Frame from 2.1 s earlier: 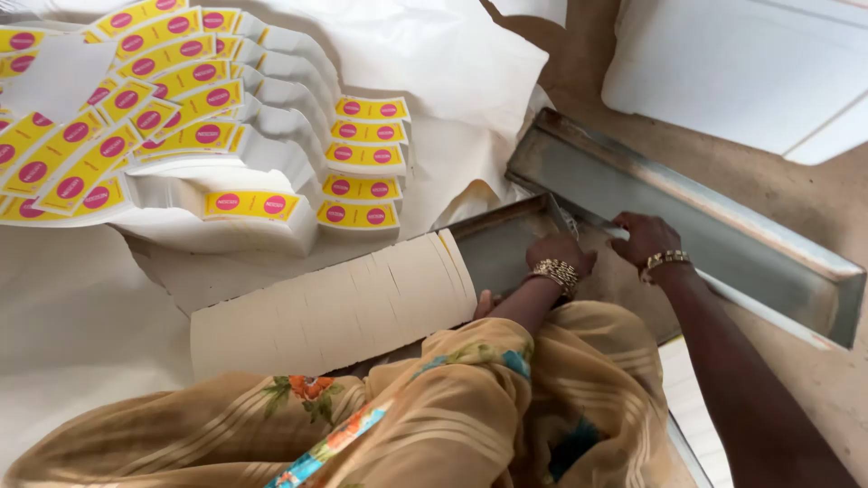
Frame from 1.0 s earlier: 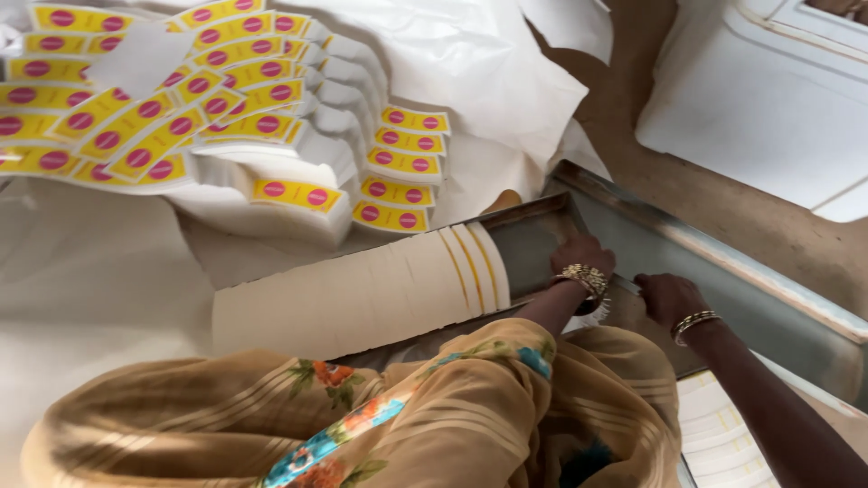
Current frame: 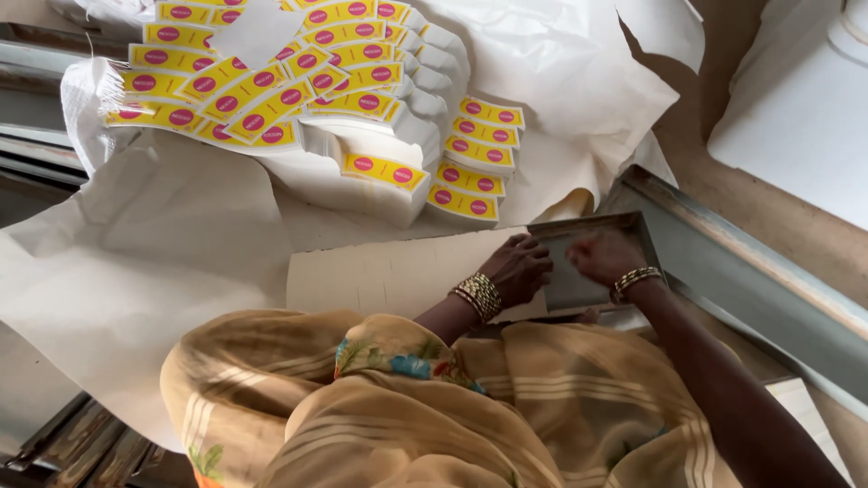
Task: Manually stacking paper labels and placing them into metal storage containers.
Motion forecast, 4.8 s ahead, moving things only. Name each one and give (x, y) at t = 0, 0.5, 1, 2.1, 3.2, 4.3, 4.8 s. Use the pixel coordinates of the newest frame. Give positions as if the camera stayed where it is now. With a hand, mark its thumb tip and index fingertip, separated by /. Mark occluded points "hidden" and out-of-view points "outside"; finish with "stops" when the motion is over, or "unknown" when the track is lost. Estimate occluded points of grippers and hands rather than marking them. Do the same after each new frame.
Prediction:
bundle of yellow paper labels: (491, 113) (491, 113) (491, 113) (486, 121) (546, 225) (492, 262) (504, 265)
left hand: (548, 282)/(540, 279) (443, 142)/(442, 136) (448, 109)/(436, 75) (450, 111)/(434, 69) (472, 188)/(490, 181) (494, 277)/(489, 250) (475, 248)/(488, 236)
right hand: (573, 269)/(568, 270) (485, 169)/(492, 137) (480, 153)/(479, 140) (490, 132)/(482, 112) (585, 211)/(575, 206) (499, 281)/(512, 255) (531, 250)/(526, 247)

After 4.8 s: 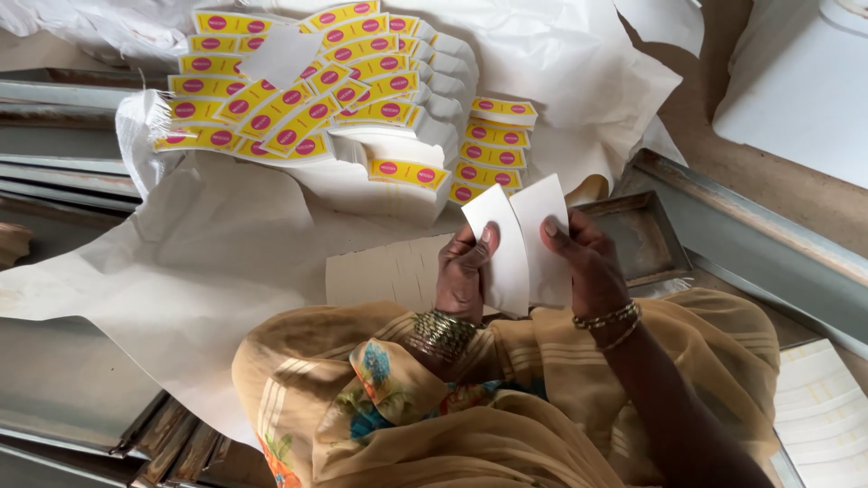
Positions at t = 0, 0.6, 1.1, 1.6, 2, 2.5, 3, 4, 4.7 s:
bundle of yellow paper labels: (521, 247) (533, 250) (472, 250) (485, 241) (483, 254) (473, 248) (480, 250) (498, 235) (587, 215)
left hand: (492, 228)/(503, 216) (496, 238)/(501, 237) (462, 225)/(474, 216) (470, 266)/(430, 182) (457, 274)/(452, 239) (454, 271)/(447, 243) (462, 271)/(458, 244) (477, 253)/(469, 226) (574, 269)/(586, 239)
right hand: (546, 224)/(540, 222) (579, 225)/(556, 223) (493, 233)/(507, 201) (507, 261)/(512, 237) (493, 267)/(510, 209) (489, 271)/(483, 227) (488, 262)/(486, 213) (506, 251)/(514, 224) (595, 201)/(582, 210)

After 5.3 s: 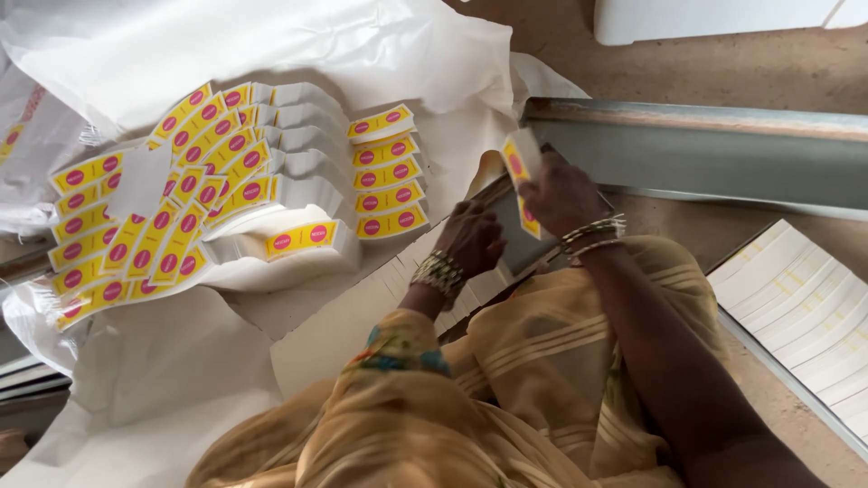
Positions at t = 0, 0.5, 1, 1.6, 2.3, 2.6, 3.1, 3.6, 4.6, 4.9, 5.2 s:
bundle of yellow paper labels: (523, 183) (482, 241) (479, 245) (480, 246) (482, 246) (462, 241) hidden hidden hidden hidden hidden
bundle of yellow paper labels: (380, 122) (380, 122) (380, 122) (380, 122) (380, 122) (380, 122) (380, 122) (356, 135) (364, 128) (352, 122) (430, 96)
left hand: (501, 244)/(488, 248) (467, 243)/(459, 227) (479, 250)/(448, 217) (479, 242)/(445, 210) (457, 285)/(429, 253) (366, 310)/(334, 278) (276, 302)/(250, 277) (260, 298)/(248, 272) (297, 170)/(255, 132) (286, 171)/(250, 131) (293, 169)/(254, 129)
right hand: (522, 179)/(542, 170) (482, 249)/(498, 246) (488, 270)/(504, 247) (496, 271)/(507, 255) (494, 272)/(506, 255) (480, 251)/(485, 237) (366, 151)/(348, 114) (349, 149)/(327, 133) (340, 125)/(338, 124) (333, 123)/(336, 123) (399, 109)/(393, 94)

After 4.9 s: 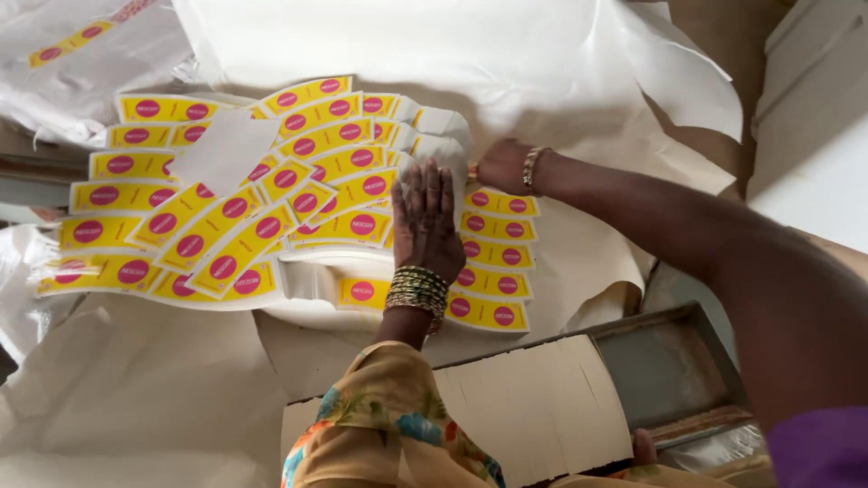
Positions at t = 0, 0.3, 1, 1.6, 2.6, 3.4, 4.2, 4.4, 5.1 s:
bundle of yellow paper labels: (491, 171) (581, 184) (510, 402) (519, 408) (546, 442) (627, 372) (618, 396) (613, 391) (615, 403)
left hand: (450, 226)/(442, 169) (459, 229)/(442, 166) (492, 469)/(502, 445) (509, 456)/(503, 435) outside (662, 420)/(640, 418) (630, 396)/(622, 348) (633, 395)/(610, 344) (639, 396)/(613, 356)
right hand: (499, 180)/(500, 181) (573, 198)/(571, 178) (517, 459)/(533, 427) outside/(563, 444) (588, 436)/(553, 461) (660, 409)/(658, 401) (645, 453)/(633, 430) (642, 456)/(633, 430) (649, 460)/(641, 435)

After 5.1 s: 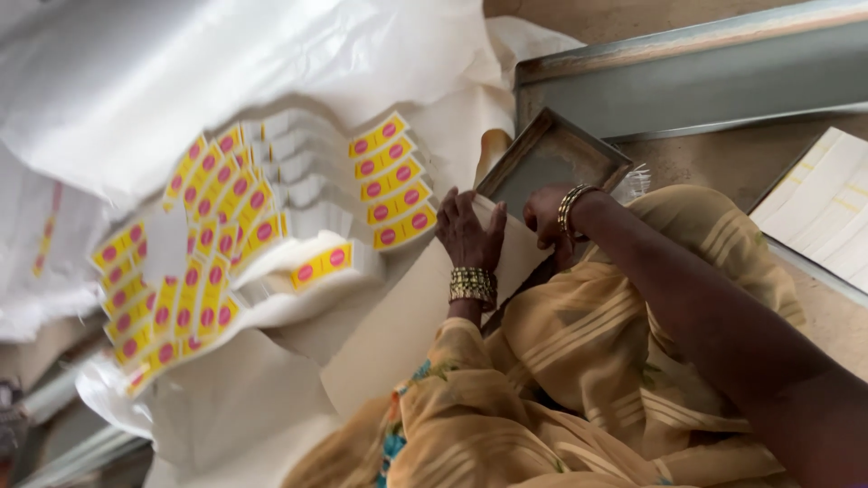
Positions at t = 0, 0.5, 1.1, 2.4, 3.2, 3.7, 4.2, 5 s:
left hand: (504, 207)/(473, 193) (502, 206)/(474, 190) (489, 203)/(456, 177) (327, 191)/(292, 168) (324, 187)/(300, 172) (324, 189)/(297, 173) (319, 196)/(299, 177) (323, 183)/(316, 169)
right hand: (543, 247)/(537, 233) (533, 243)/(550, 237) (510, 216)/(517, 202) (390, 223)/(387, 214) (394, 226)/(387, 222) (392, 211)/(394, 208) (396, 207)/(391, 191) (401, 207)/(390, 202)

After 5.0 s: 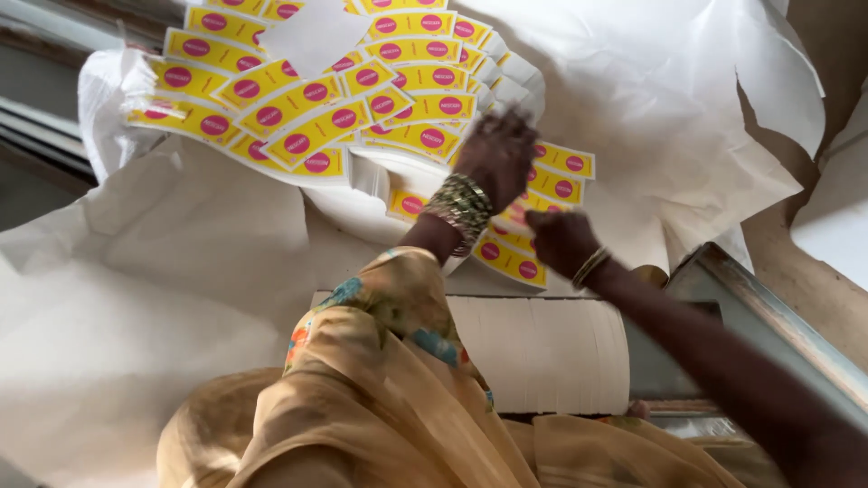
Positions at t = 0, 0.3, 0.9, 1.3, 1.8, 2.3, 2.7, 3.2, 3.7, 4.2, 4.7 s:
bundle of yellow paper labels: (532, 217) (533, 211) (700, 276) (547, 368) outside (271, 294) (567, 363) (540, 400) (512, 353) (504, 362) (500, 365)
left hand: (527, 157)/(531, 136) (564, 179)/(552, 176) (569, 182)/(554, 211) (546, 401)/(545, 365) outside (227, 284)/(266, 261) (542, 327)/(556, 316) (561, 320)/(561, 329) (468, 379)/(488, 345) (486, 365)/(488, 337) (467, 380)/(481, 342)
right hand: (538, 239)/(534, 225) (524, 241)/(518, 227) (705, 297)/(697, 276) (538, 402)/(552, 368) outside (750, 431)/(697, 404) (610, 380)/(582, 349) (601, 438)/(619, 405) (526, 381)/(532, 338) (518, 397)/(528, 352) (511, 388)/(525, 329)

